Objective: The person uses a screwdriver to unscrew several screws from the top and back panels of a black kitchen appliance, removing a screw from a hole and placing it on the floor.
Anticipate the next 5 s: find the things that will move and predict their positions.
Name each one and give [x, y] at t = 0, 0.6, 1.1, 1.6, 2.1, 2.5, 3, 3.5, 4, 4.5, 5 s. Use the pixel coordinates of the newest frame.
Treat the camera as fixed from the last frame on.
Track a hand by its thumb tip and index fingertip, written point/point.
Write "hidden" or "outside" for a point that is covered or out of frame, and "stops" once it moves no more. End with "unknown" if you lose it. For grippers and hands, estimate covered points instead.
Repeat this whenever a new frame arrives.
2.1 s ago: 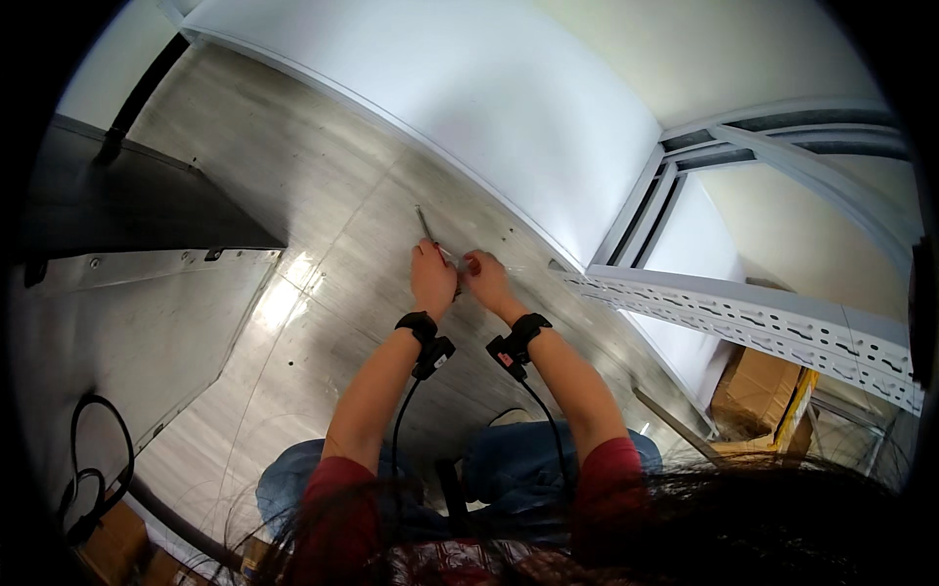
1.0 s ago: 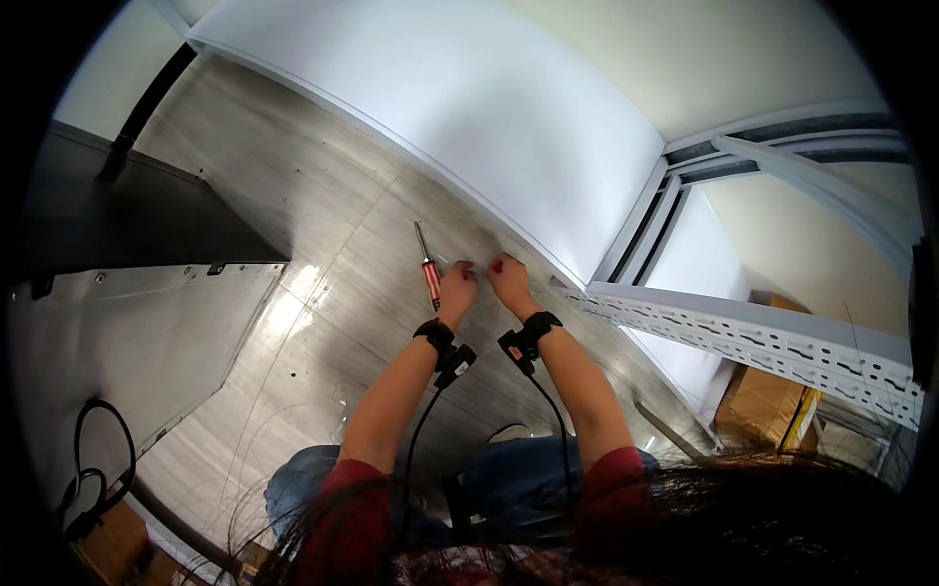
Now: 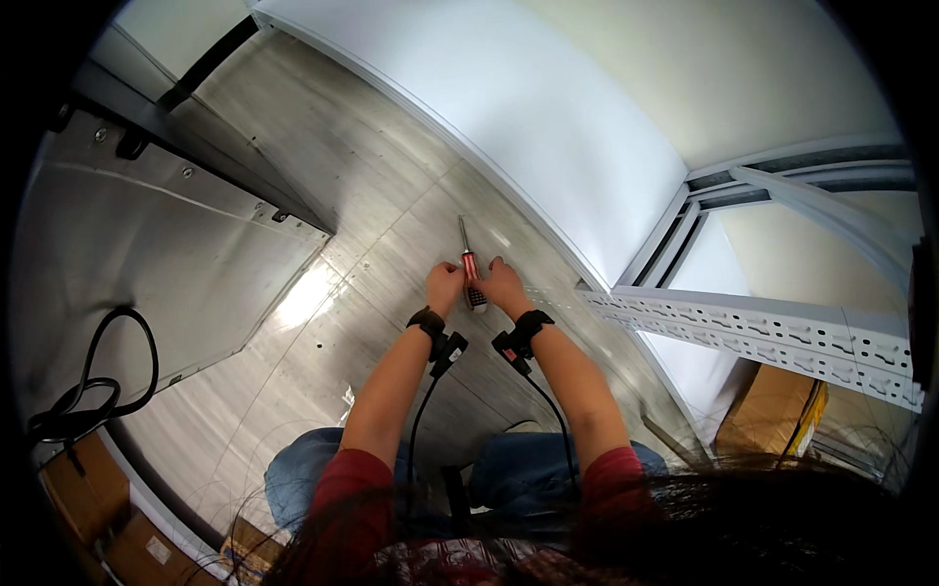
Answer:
left hand: [459, 272]/[458, 270] [425, 291]/[426, 290] unknown
right hand: [471, 277]/[491, 266] [443, 315]/[467, 311] unknown

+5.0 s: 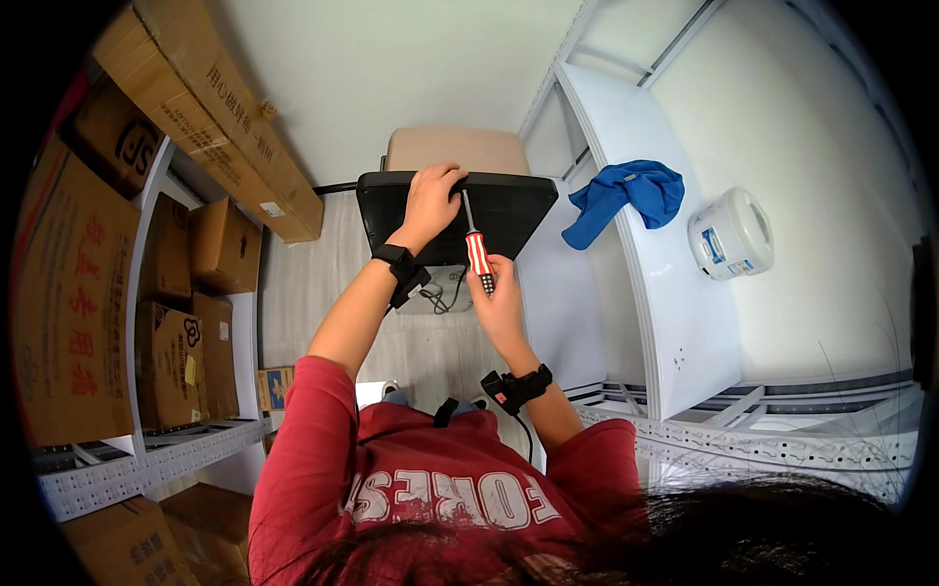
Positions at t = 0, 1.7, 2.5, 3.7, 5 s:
left hand: [455, 192]/[464, 174] [476, 204]/[464, 205] [477, 206]/[461, 207] [469, 201]/[469, 176] [478, 205]/[473, 179]
right hand: [471, 273]/[487, 259] [467, 269]/[479, 255] [483, 269]/[505, 242] [489, 264]/[506, 252] [497, 263]/[511, 260]

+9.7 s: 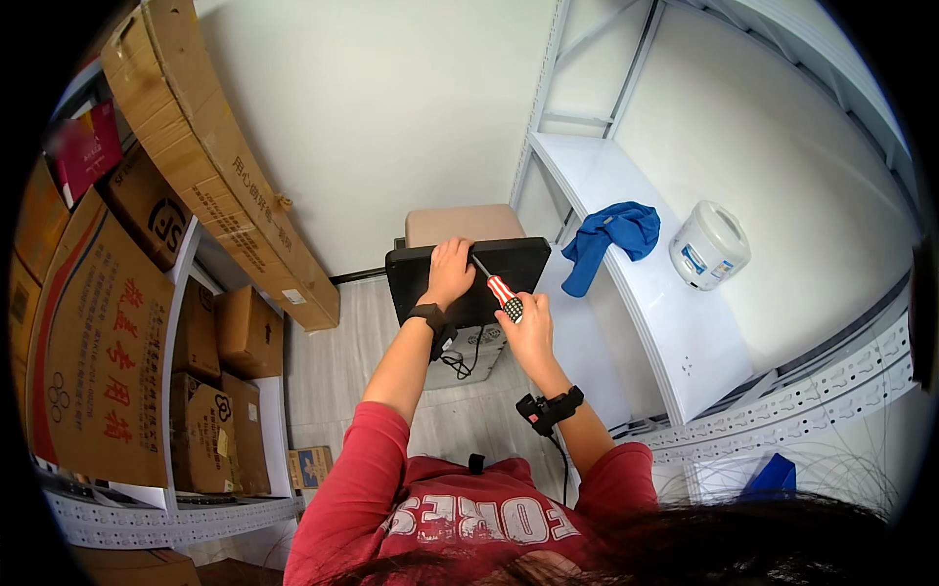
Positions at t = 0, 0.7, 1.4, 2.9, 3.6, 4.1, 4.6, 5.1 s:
screwdriver with red-and-white striped handle: [496, 287] [496, 292] [500, 295] [487, 342] [426, 390] [397, 396] [411, 390] [418, 394]
left hand: [468, 263]/[471, 242] [461, 268]/[472, 244] [462, 270]/[472, 245] [460, 284]/[470, 262] [379, 372]/[375, 373] [368, 386]/[366, 383] [401, 387]/[402, 383] [420, 393]/[425, 384]
right hand: [503, 304]/[520, 293] [500, 308]/[520, 302] [499, 316]/[517, 309] [492, 362]/[506, 346] [429, 396]/[441, 391] [392, 403]/[402, 406] [404, 399]/[409, 397] [412, 402]/[417, 397]

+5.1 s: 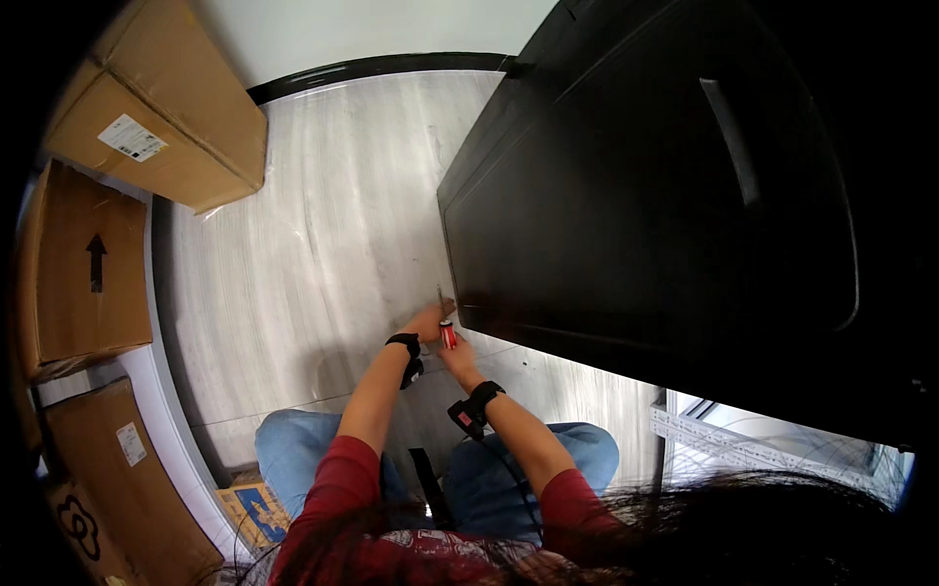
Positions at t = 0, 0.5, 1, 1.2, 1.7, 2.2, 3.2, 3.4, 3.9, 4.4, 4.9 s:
screwdriver with red-and-white striped handle: [448, 331] [451, 329] [453, 325] [441, 348] outside hidden [887, 441] [883, 441] hidden hidden hidden
left hand: [449, 326]/[455, 304] [444, 316]/[442, 304] [440, 312]/[439, 305] [426, 327]/[423, 321] unknown
right hand: [436, 350]/[443, 335] [441, 346]/[449, 334] [442, 343]/[448, 331] [433, 365]/[438, 354] outside unknown

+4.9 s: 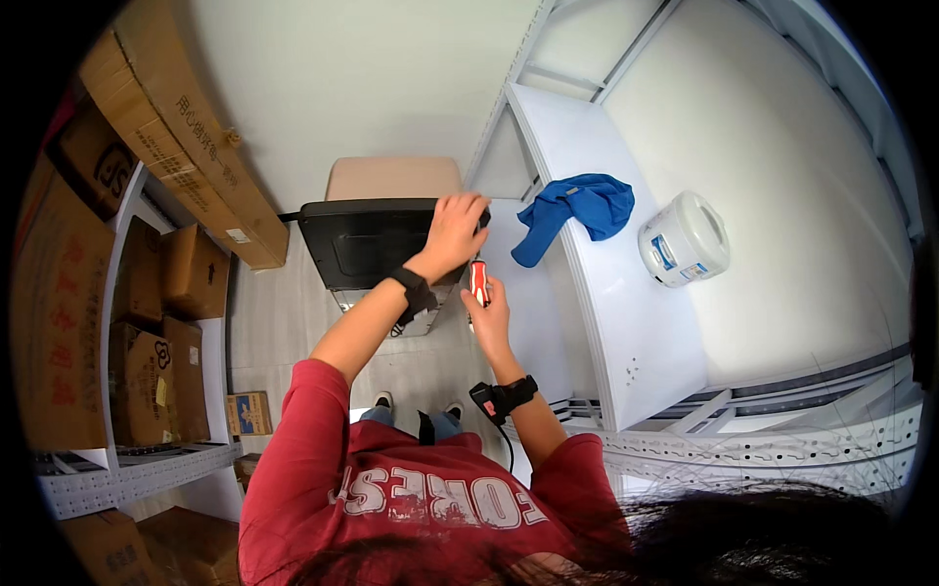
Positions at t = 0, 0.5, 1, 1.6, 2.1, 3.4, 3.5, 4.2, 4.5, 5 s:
screwdriver with red-and-white striped handle: [478, 274] [486, 268] [486, 267] [488, 267] [486, 268] [488, 266] [486, 267] [487, 269] [489, 265] [485, 256]
left hand: [480, 230]/[484, 203] [480, 227]/[479, 205] [480, 227]/[479, 207] [478, 227]/[478, 205] [478, 228]/[476, 209] [474, 227]/[467, 215] [471, 230]/[463, 219] [495, 247]/[478, 260] [492, 242]/[483, 259] [466, 227]/[471, 200]
right hand: [463, 292]/[477, 280] [472, 287]/[486, 273] [472, 285]/[488, 270] [477, 285]/[496, 265] [476, 283]/[492, 268] [479, 282]/[493, 264] [480, 282]/[495, 263] [478, 282]/[496, 260] [485, 281]/[499, 269] [483, 274]/[496, 265]

